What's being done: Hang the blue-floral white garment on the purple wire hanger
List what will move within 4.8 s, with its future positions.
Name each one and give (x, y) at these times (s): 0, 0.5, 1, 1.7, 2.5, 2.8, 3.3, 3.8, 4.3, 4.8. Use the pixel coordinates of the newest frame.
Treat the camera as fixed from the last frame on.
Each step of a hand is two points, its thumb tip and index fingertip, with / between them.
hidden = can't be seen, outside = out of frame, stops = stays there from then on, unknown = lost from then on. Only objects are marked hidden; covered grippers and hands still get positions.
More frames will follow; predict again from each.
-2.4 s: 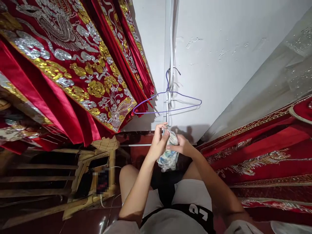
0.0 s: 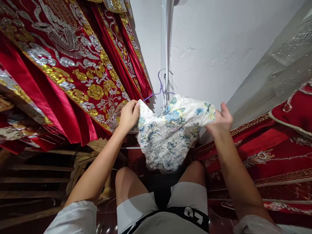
blue-floral white garment: (168, 131) (136, 167) (157, 137) (159, 135) (163, 130) (167, 131) (169, 134) (165, 130) (172, 139) (163, 157)
purple wire hanger: (161, 95) (116, 139) (179, 106) (171, 103) stops
left hand: (140, 105)/(142, 108) (134, 102)/(144, 117) unknown
right hand: (221, 102)/(195, 104) (167, 149)/(162, 125) (195, 130)/(197, 112) (173, 146)/(171, 152) (164, 153)/(166, 161) (173, 111)/(175, 118) (173, 116)/(173, 122) (167, 142)/(168, 148) (175, 146)/(178, 156) (163, 145)/(163, 142)

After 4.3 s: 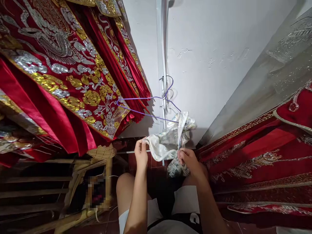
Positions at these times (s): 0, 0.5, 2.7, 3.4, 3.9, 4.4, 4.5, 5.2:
blue-floral white garment: (173, 142) (165, 161) (171, 140) (145, 169) (154, 142) (159, 140) (158, 139) (165, 135)
purple wire hanger: (162, 105) (162, 105) (168, 106) hidden hidden (163, 106) stops
left hand: (145, 141)/(147, 141) (162, 150)/(163, 142) (141, 111)/(142, 111) unknown
right hand: (177, 150)/(181, 159) (164, 149)/(165, 146) (211, 118)/(191, 121) (188, 183)/(166, 164) (184, 155)/(175, 156) (167, 156)/(169, 165) (166, 156)/(168, 165) (168, 136)/(169, 144)

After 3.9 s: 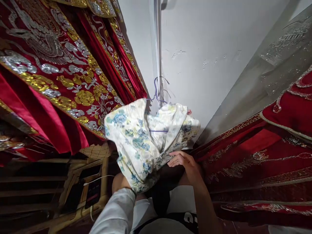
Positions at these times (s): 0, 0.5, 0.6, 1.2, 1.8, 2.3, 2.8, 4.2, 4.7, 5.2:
blue-floral white garment: (147, 142) (153, 140) (152, 139) (159, 135) (158, 138) (159, 131) (165, 149) (158, 145) (166, 136) (164, 135)
purple wire hanger: hidden (155, 107) (155, 107) (155, 107) (155, 107) (155, 107) (155, 107) (162, 109) (155, 104) (157, 102)
right hand: (176, 155)/(168, 156) (161, 156)/(162, 165) (159, 156)/(161, 164) (162, 136)/(163, 144) (160, 119)/(161, 127) (160, 147)/(161, 154) (166, 140)/(160, 151) (177, 130)/(174, 122) (186, 117)/(187, 121) unknown

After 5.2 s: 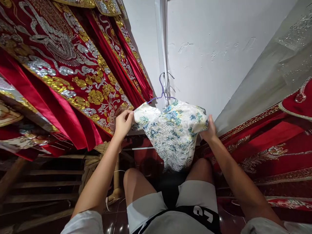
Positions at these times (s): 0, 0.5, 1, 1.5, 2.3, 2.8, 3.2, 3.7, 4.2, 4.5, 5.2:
blue-floral white garment: (172, 131) (157, 150) (142, 165) (171, 139) (160, 132) (158, 134) (161, 132) (173, 123) (169, 124) (168, 131) (175, 128)
purple wire hanger: (163, 99) (135, 125) (138, 137) (177, 104) (170, 102) stops
left hand: (133, 112)/(135, 114) (135, 105)/(138, 114) (165, 106)/(168, 119) (136, 127)/(150, 132) (158, 147)/(156, 144) (154, 151)/(154, 147) (143, 150)/(137, 148) (171, 154)/(171, 158) (172, 142)/(175, 135) (173, 112)/(173, 111) (146, 133)/(145, 135)

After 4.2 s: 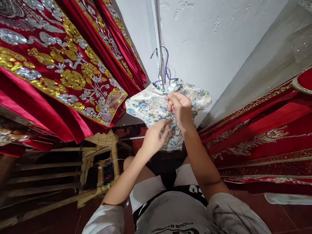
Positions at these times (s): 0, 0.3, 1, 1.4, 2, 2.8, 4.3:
blue-floral white garment: (165, 110) (164, 118) (172, 115) (175, 114) (171, 140) (160, 122) (171, 124)
left hand: (168, 130)/(171, 122) (169, 96)/(169, 96) (140, 122)/(141, 124) (163, 133)/(164, 136) (166, 142)/(166, 144) (130, 109)/(133, 109) (140, 97)/(136, 97)
right hand: (169, 91)/(166, 100) (169, 95)/(167, 104) (175, 131)/(174, 136) (169, 122)/(168, 118) (172, 122)/(173, 121) (185, 105)/(189, 109) (219, 95)/(209, 100)

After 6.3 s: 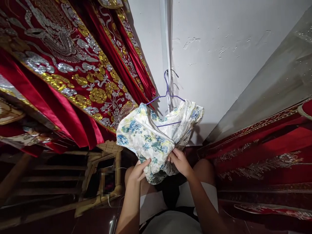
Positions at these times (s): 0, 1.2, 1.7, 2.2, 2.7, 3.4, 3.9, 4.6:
blue-floral white garment: (158, 140) (173, 129) (170, 130) (168, 129) (173, 131) (166, 151) (166, 143) (177, 132)
left hand: (151, 159)/(156, 150) (169, 154)/(171, 154) (176, 153)/(176, 155) (147, 101)/(149, 103) (148, 134)/(148, 134) (166, 146)/(167, 140) (143, 137)/(138, 140) (141, 107)/(142, 107)
right hand: (168, 151)/(168, 157) (166, 145)/(168, 153) (168, 102)/(170, 111) (169, 119)/(171, 127) (176, 139)/(176, 147) (169, 135)/(167, 134) (185, 120)/(181, 117) (205, 116)/(209, 115)

